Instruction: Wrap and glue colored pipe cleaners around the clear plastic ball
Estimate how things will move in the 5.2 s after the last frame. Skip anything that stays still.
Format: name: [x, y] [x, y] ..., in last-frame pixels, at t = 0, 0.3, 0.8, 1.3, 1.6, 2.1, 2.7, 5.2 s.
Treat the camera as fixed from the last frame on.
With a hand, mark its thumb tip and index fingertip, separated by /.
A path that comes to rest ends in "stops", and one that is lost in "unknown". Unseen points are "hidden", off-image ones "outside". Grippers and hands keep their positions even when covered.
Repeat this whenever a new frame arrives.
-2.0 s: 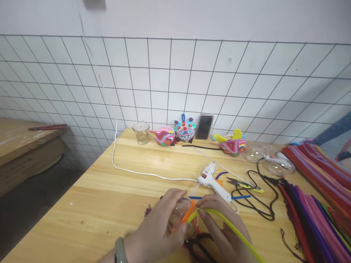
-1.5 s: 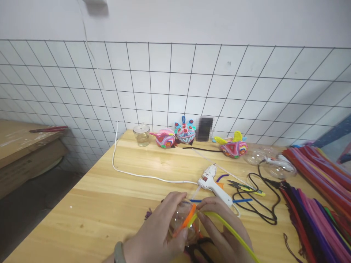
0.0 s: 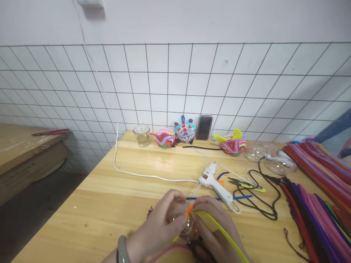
clear plastic ball with orange band: [183, 221] [182, 222] [182, 222] [177, 213] [180, 214] [183, 215] [184, 213] [164, 184]
yellow pipe cleaner: [213, 220] [209, 221] [208, 217] [189, 185] [187, 182] [189, 190] [214, 230] [157, 168]
left hand: [191, 216]/[187, 203] [188, 217]/[186, 204] [185, 216]/[183, 203] [179, 199]/[177, 191] [180, 200]/[183, 190] [179, 208]/[185, 196] [183, 226]/[188, 191] [158, 176]/[163, 172]
right hand: [195, 214]/[191, 217] [191, 214]/[188, 218] [192, 215]/[186, 216] [181, 232]/[182, 196] [184, 234]/[184, 196] [187, 236]/[183, 194] [200, 227]/[197, 222] [207, 212]/[202, 210]

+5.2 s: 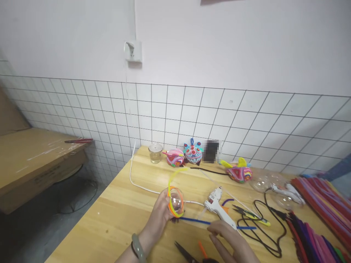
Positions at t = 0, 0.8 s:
yellow pipe cleaner: [170, 187] [206, 223]
left hand: [172, 195]/[175, 191] [178, 220]/[175, 192]
right hand: [211, 234]/[207, 231] [224, 217]/[221, 207]

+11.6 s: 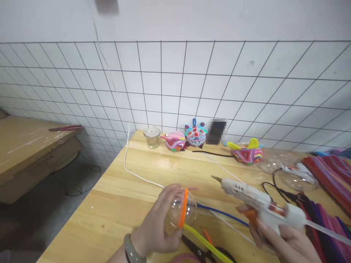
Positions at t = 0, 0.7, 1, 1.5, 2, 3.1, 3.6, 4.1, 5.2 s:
clear plastic ball with orange band: [182, 209] [184, 210] [185, 209] [187, 214] [188, 215] [189, 217] [189, 218] [190, 219] [189, 222]
yellow pipe cleaner: [206, 243] [214, 239] [220, 239] [225, 224] [222, 217] [219, 213] [218, 211] [216, 210] [206, 211]
white hot glue gun: [262, 206] [217, 182] [218, 186] stops
left hand: [183, 229]/[180, 190] [183, 225]/[182, 189] [189, 228]/[189, 192] [187, 231]/[193, 193] [191, 232]/[195, 191] [192, 234]/[194, 195] [192, 235]/[194, 196] [193, 234]/[194, 196] [191, 217]/[193, 204]
right hand: [247, 217]/[247, 228] [220, 193]/[216, 180] [206, 231]/[203, 220] [202, 216]/[201, 216] [200, 209]/[200, 213] [200, 209]/[200, 213] [200, 209]/[199, 213] [199, 209]/[197, 213] [194, 211]/[191, 215]

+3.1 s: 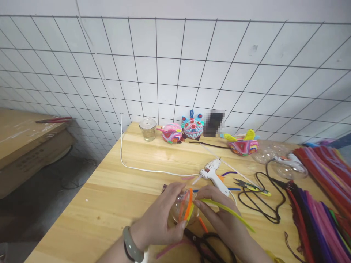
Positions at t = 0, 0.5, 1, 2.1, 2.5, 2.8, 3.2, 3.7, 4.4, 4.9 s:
clear plastic ball with orange band: [185, 207] [185, 208] [186, 209] [185, 212] [184, 213] [183, 213] [181, 209] [173, 196] [172, 192] [161, 184]
yellow pipe cleaner: [215, 203] [214, 200] [212, 199] [202, 201] [200, 202] [199, 203] [194, 195] [166, 181] [172, 178] [154, 168]
left hand: [187, 223]/[190, 186] [188, 224]/[190, 187] [188, 223]/[190, 187] [187, 208]/[189, 195] [188, 209]/[189, 196] [188, 210]/[188, 197] [183, 204]/[183, 192] [167, 185]/[171, 179] [169, 184]/[167, 175] [154, 174]/[160, 173]
right hand: [196, 199]/[196, 204] [196, 199]/[195, 204] [195, 199]/[193, 203] [190, 202]/[187, 205] [188, 203]/[186, 207] [188, 203]/[185, 208] [191, 202]/[187, 205] [189, 210]/[184, 201] [174, 200]/[171, 208] [178, 243]/[180, 249]

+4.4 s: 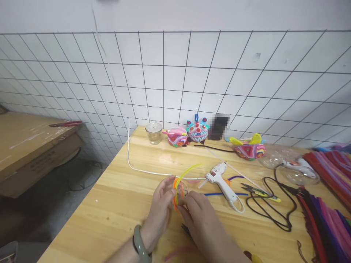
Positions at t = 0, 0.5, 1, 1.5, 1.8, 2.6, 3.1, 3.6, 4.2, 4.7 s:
clear plastic ball with orange band: [180, 194] [168, 186] [175, 190] [187, 203] [189, 205] [194, 208] [195, 209] [193, 206] [192, 205] [191, 202]
yellow pipe cleaner: [179, 180] [161, 170] [166, 176] [190, 187] [198, 193] [214, 210] [220, 219] [216, 211] [214, 207] [212, 207]
left hand: [177, 186]/[174, 178] [162, 176]/[168, 176] [167, 181]/[174, 179] [184, 197]/[184, 180] [187, 206]/[191, 183] [194, 218]/[196, 183] [191, 222]/[199, 184] [192, 218]/[197, 184] [196, 216]/[196, 185] [192, 216]/[192, 182]
right hand: [182, 203]/[179, 210] [186, 246]/[189, 252] [194, 216]/[194, 199] [185, 218]/[191, 190] [189, 220]/[192, 195] [199, 223]/[203, 190] [199, 221]/[201, 190] [194, 222]/[195, 192] [194, 218]/[196, 190] [202, 218]/[204, 188]

